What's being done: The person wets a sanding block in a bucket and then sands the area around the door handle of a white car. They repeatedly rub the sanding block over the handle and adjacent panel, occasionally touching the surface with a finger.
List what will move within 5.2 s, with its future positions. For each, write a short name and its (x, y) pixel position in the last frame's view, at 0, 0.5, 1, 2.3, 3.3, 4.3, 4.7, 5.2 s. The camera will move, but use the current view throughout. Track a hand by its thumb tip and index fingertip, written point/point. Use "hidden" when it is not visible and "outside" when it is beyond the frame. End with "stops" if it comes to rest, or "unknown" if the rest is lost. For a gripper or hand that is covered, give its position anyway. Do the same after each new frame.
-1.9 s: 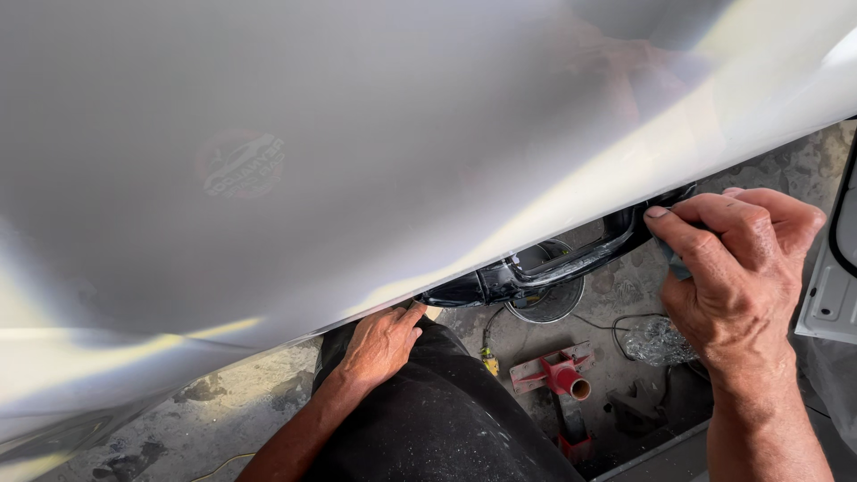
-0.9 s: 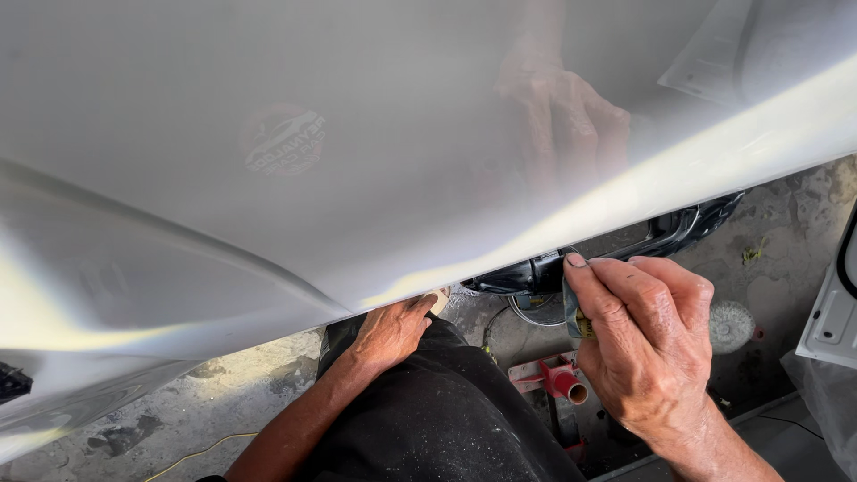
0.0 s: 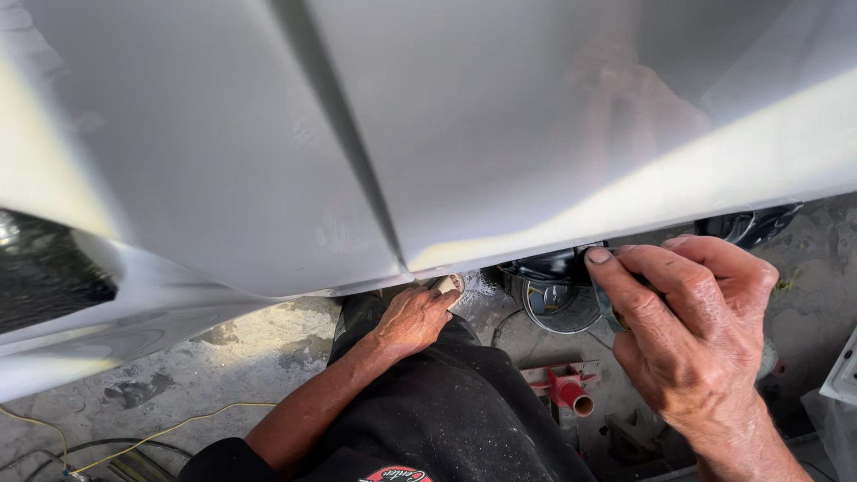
folded gray sandpaper with yellow backing: (612, 308) hidden hidden (677, 284) (612, 253) (673, 242) (679, 241) (661, 242)
left hand: (448, 316)/(455, 292) (446, 315)/(451, 292) (445, 317)/(451, 293) (424, 310)/(432, 287) (380, 303)/(393, 282) (394, 312)/(402, 290) (401, 313)/(410, 290) (401, 316)/(409, 294)
right hand: (625, 298)/(599, 252) (600, 295)/(568, 252) (579, 291)/(551, 253) (692, 283)/(685, 246) (630, 235)/(617, 225) (669, 211)/(710, 207) (670, 215)/(711, 209) (664, 238)/(713, 209)

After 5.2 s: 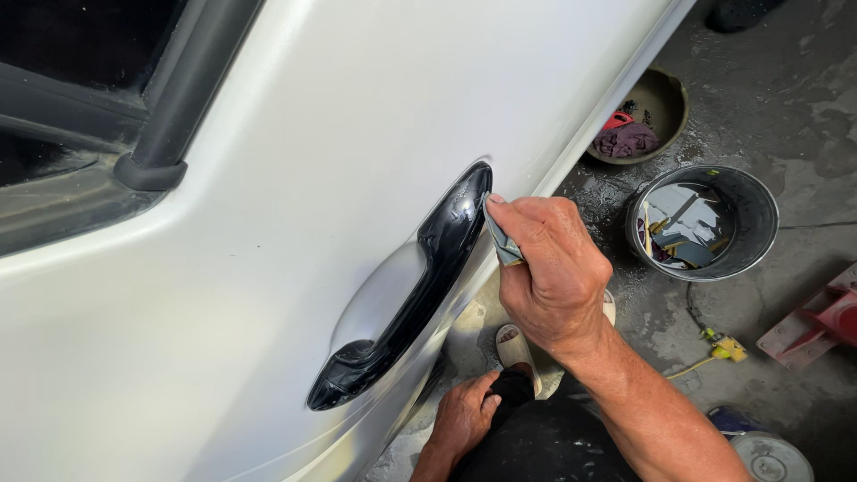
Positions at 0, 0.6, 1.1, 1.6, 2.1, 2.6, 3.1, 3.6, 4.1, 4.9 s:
folded gray sandpaper with yellow backing: (503, 240) (510, 237) (517, 205) (480, 290) (512, 217) (500, 227) (487, 257) (498, 240) (449, 316) (463, 299)
left hand: (498, 399)/(495, 372) (498, 402)/(495, 376) (498, 404)/(494, 376) (495, 405)/(493, 377) (487, 407)/(485, 380) (485, 412)/(484, 385) (485, 414)/(484, 389) (481, 418)/(481, 391) (477, 426)/(476, 407) (478, 427)/(478, 402)
right hand: (521, 223)/(499, 186) (507, 213)/(497, 183) (500, 205)/(494, 177) (507, 278)/(478, 231) (495, 226)/(489, 213) (488, 215)/(480, 201) (477, 238)/(469, 221) (483, 257)/(473, 240) (451, 295)/(443, 278) (446, 316)/(440, 298)

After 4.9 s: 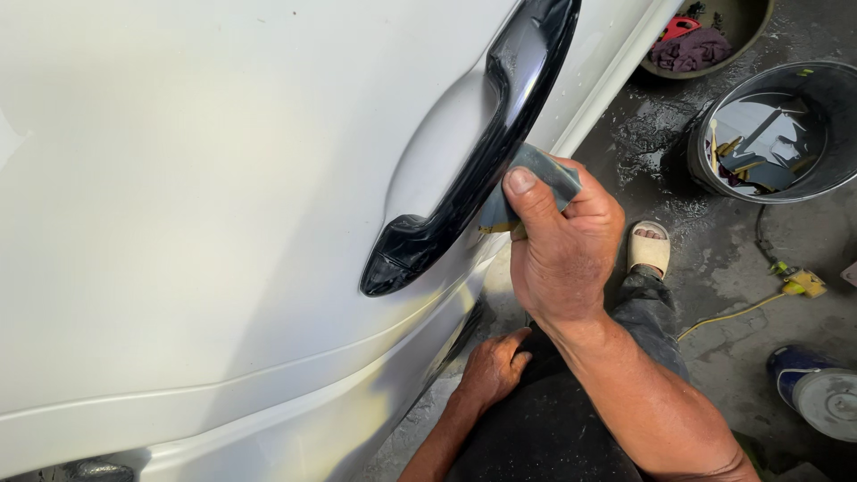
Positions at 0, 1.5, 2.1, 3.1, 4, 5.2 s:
folded gray sandpaper with yellow backing: (528, 181) (523, 185) (505, 271) (555, 220) (524, 224) (558, 267)
left hand: (527, 357)/(526, 334) (623, 314)/(606, 293) (559, 371)/(549, 346) (548, 374)/(544, 350) (522, 358)/(523, 344) (516, 366)/(519, 342)
right hand: (508, 202)/(500, 184) (532, 186)/(517, 184) (468, 242)/(488, 253) (513, 206)/(531, 217) (571, 227)/(482, 204) (534, 244)/(522, 237)

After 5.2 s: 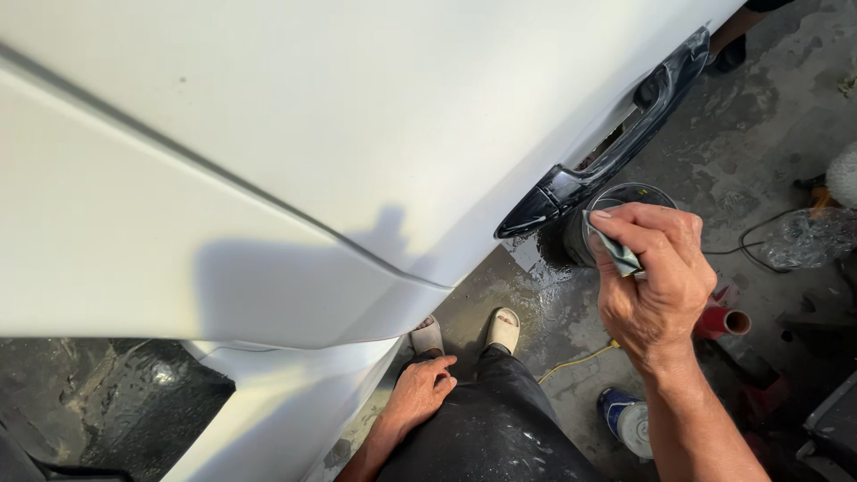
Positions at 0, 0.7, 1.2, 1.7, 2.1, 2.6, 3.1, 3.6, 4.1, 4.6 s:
folded gray sandpaper with yellow backing: (616, 250) (531, 254) (588, 223) (581, 221) (592, 202) (551, 232) (610, 186) (603, 177) (667, 116) (747, 54)
left hand: (453, 382)/(454, 359) (431, 401)/(436, 377) (432, 399)/(438, 375) (433, 396)/(437, 374) (427, 398)/(430, 374) (428, 401)/(432, 377) (420, 405)/(424, 382) (448, 387)/(454, 359) (496, 368)/(503, 337) (504, 360)/(507, 332)
right hand: (591, 232)/(591, 222) (518, 225)/(535, 239) (564, 204)/(572, 216) (565, 189)/(572, 200) (562, 196)/(565, 209) (547, 202)/(553, 214) (586, 173)/(584, 188) (608, 135)/(601, 158) (641, 102)/(648, 112) (715, 36)/(721, 39)

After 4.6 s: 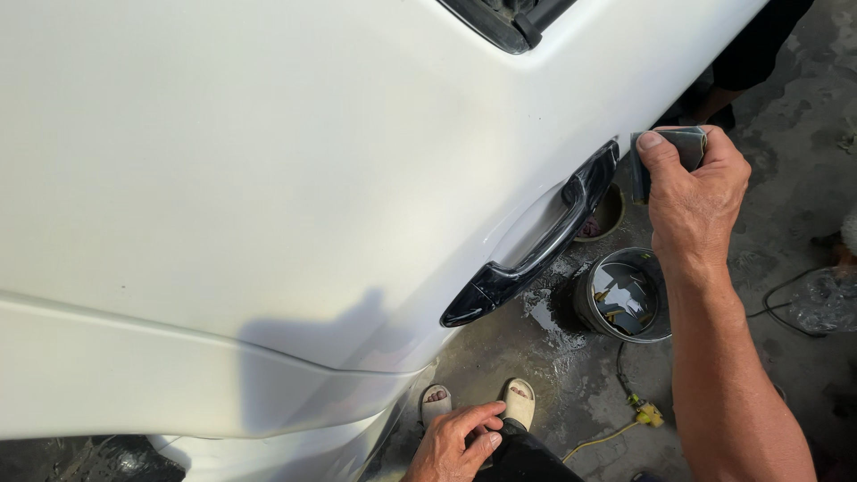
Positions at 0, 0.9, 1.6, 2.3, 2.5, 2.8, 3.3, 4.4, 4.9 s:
folded gray sandpaper with yellow backing: (671, 153) (617, 162) (591, 179) (555, 242) (557, 211) (571, 204) (520, 264) (457, 304) (458, 311)
left hand: (495, 438)/(499, 408) (487, 357)/(494, 336) (474, 288)/(493, 268) (440, 294)/(456, 281) (433, 293)/(449, 280) (441, 286)/(456, 274) (467, 410)/(482, 394) outside/(428, 473) outside/(429, 473)
right hand: (640, 140)/(648, 141) (603, 171)/(595, 157) (577, 180)/(573, 169) (558, 205)/(545, 193) (551, 207)/(540, 196) (563, 196)/(549, 184) (524, 239)/(513, 228) (450, 301)/(441, 290) (453, 305)/(447, 292)

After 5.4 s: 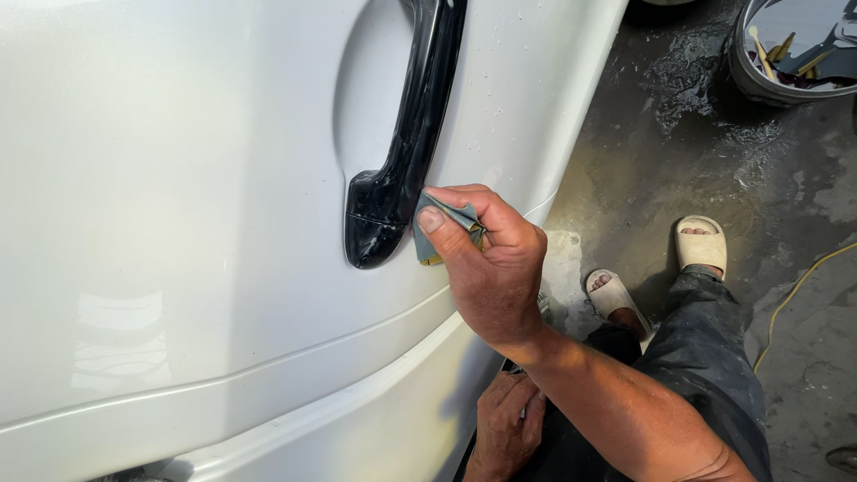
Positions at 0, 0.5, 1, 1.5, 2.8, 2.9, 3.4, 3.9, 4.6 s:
folded gray sandpaper with yellow backing: (446, 225) (501, 17) (490, 66) outside (441, 229) (461, 222) (493, 227) (489, 200) (510, 220)
left hand: (541, 388)/(544, 376) (539, 383)/(540, 371) (545, 372)/(547, 361) (552, 364)/(553, 351) (564, 371)/(564, 357) (561, 372)/(561, 358) (548, 380)/(547, 367) (558, 377)/(557, 363) (561, 373)/(559, 361)
right hand: (438, 175)/(433, 159) (469, 14)/outside (470, 5)/outside outside (467, 210)/(444, 194) (470, 212)/(454, 199) (459, 233)/(482, 210) (445, 198)/(479, 196) (469, 211)/(494, 207)

